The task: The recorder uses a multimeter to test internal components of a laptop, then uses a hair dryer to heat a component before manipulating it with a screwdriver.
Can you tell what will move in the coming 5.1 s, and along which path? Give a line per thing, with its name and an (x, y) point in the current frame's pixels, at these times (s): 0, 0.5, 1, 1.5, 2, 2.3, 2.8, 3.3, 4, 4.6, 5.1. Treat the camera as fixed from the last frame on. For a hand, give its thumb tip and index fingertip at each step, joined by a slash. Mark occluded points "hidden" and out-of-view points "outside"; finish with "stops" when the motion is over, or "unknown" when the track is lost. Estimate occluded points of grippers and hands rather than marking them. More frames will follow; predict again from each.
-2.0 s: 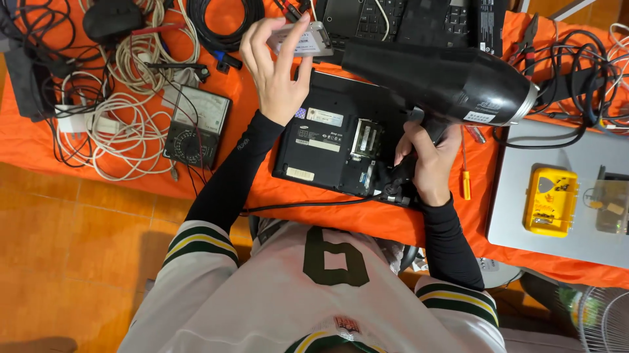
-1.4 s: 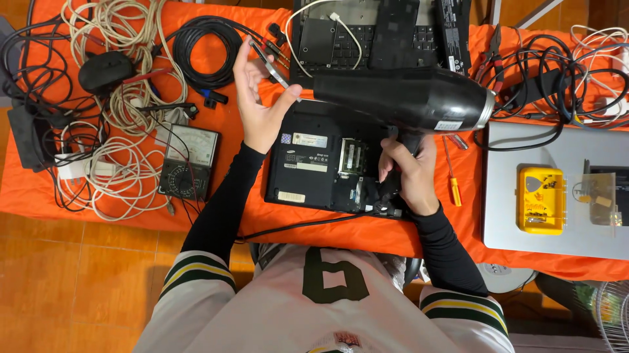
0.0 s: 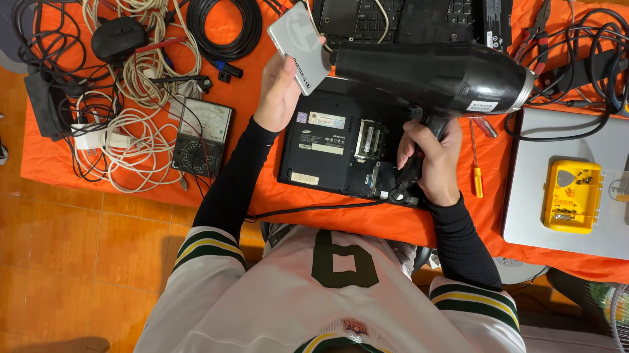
silver 2.5-inch SSD: (299, 47) (301, 43) (292, 59) (302, 55) (296, 52) (304, 47) (311, 61) (316, 74) (320, 66) (312, 59) (302, 45)
left hand: (289, 66)/(308, 34) (281, 50)/(302, 29) (310, 67)/(279, 23) (312, 68)/(291, 35) (314, 72)/(281, 32) (300, 60)/(302, 28) (316, 86)/(308, 32) (314, 86)/(321, 44) (298, 69)/(327, 59) (313, 79)/(312, 28) (305, 64)/(279, 18)

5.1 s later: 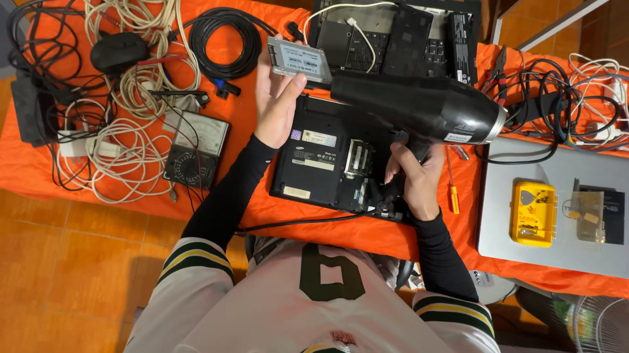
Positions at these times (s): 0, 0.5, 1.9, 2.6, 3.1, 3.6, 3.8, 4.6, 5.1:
silver 2.5-inch SSD: (300, 62) (294, 67) (296, 76) (294, 77) (291, 79) (292, 80) (291, 79) (294, 85) (297, 82)
left hand: (302, 80)/(279, 36) (271, 68)/(292, 41) (286, 82)/(300, 54) (264, 69)/(301, 59) (264, 71)/(295, 59) (263, 72)/(291, 56) (262, 71)/(292, 58) (268, 76)/(294, 59) (277, 85)/(295, 54)

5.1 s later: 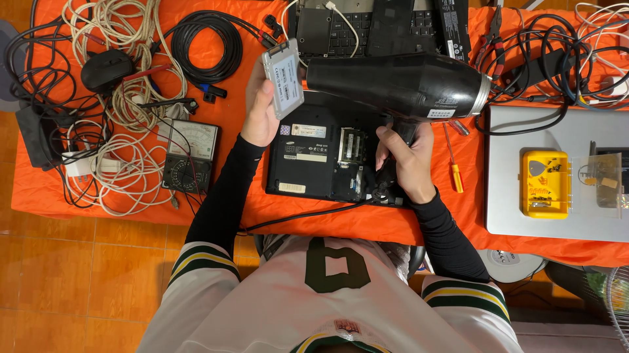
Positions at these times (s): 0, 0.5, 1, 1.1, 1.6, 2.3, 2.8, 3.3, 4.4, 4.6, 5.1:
silver 2.5-inch SSD: (284, 79) (283, 68) (282, 65) (283, 65) (285, 66) (289, 70) (291, 70) (290, 73) (291, 77) stops
left hand: (263, 84)/(281, 53) (290, 87)/(277, 45) (296, 85)/(272, 46) (298, 85)/(270, 43) (302, 87)/(270, 41) (299, 89)/(274, 40) (299, 89)/(281, 43) (295, 88)/(283, 42) (292, 90)/(290, 50) stops

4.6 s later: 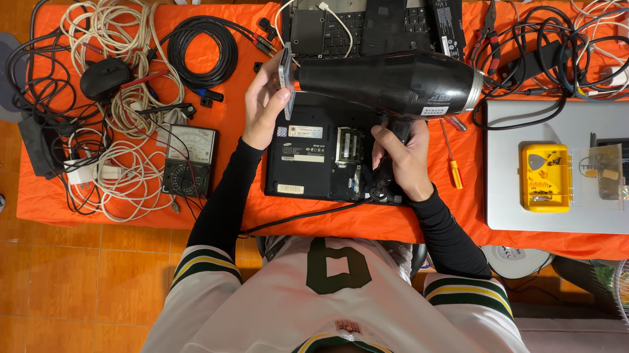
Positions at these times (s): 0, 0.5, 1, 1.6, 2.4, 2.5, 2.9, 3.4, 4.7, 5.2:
black hair dryer: (400, 85) (399, 86) (399, 85) (399, 84) (398, 85) (398, 85) (398, 85) (397, 84) (396, 46) (281, 64)
silver 2.5-inch SSD: (286, 80) (287, 82) (288, 82) (287, 82) (287, 83) (287, 83) (286, 85) (276, 83) (243, 71) (176, 93)
left hand: (286, 92)/(285, 54) (285, 93)/(287, 57) (285, 93)/(287, 57) (285, 92)/(284, 53) (284, 93)/(284, 53) (284, 92)/(283, 53) (274, 87)/(282, 58) (251, 74)/(273, 44) (216, 78)/(226, 59) (155, 108)/(177, 79)
right hand: (378, 129)/(381, 134) (377, 129)/(382, 132) (377, 129)/(381, 131) (377, 129)/(381, 131) (377, 129)/(380, 131) (377, 129)/(380, 131) (377, 129)/(381, 128) (375, 128)/(380, 132) (386, 89)/(389, 94) (274, 46)/(267, 55)

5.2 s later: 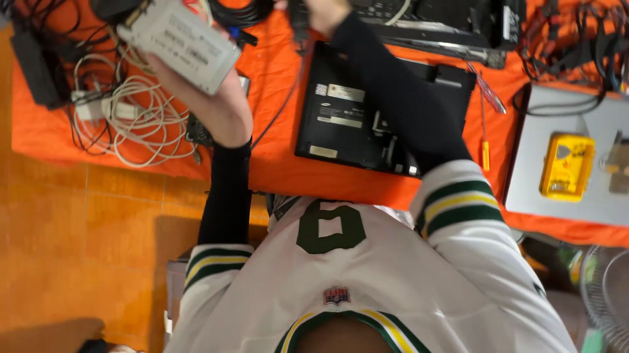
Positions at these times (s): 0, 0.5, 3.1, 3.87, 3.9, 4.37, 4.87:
black hair dryer: (298, 15) outside stops
silver 2.5-inch SSD: (181, 44) (240, 13) hidden hidden hidden hidden hidden
left hand: (155, 63)/(182, 26) (204, 30)/outside (299, 56)/(296, 68) (322, 55)/(299, 69) (322, 55)/(299, 69) (303, 53)/(293, 52) (344, 76)/(342, 53)
right hand: outside/(282, 1) outside unknown

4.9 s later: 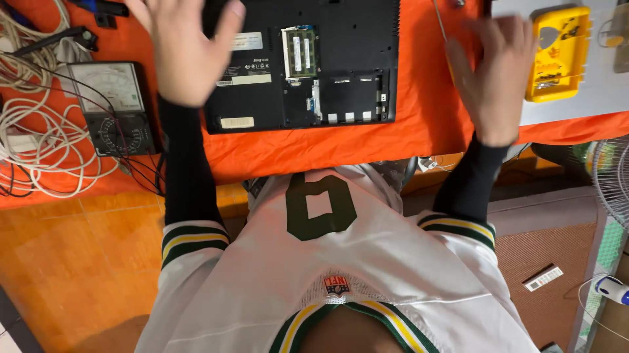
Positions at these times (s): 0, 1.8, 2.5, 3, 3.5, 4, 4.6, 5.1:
yellow-handled screwdriver: (449, 57) (452, 30) (470, 27) (467, 43) (439, 52) (430, 64) (427, 41) (429, 61)
left hand: (245, 24)/outside (372, 155)/(381, 127) (372, 153)/(379, 127) (369, 155)/(376, 129) (373, 169)/(378, 139) (369, 172)/(375, 139) (365, 170)/(375, 139) (362, 163)/(370, 131)
right hand: (456, 56)/(465, 42) (527, 10)/(533, 16) (498, 20)/(503, 0) (490, 35)/(485, 8) (427, 52)/(412, 42) (424, 47)/(437, 41) (412, 42)/(420, 33) (412, 49)/(417, 36)

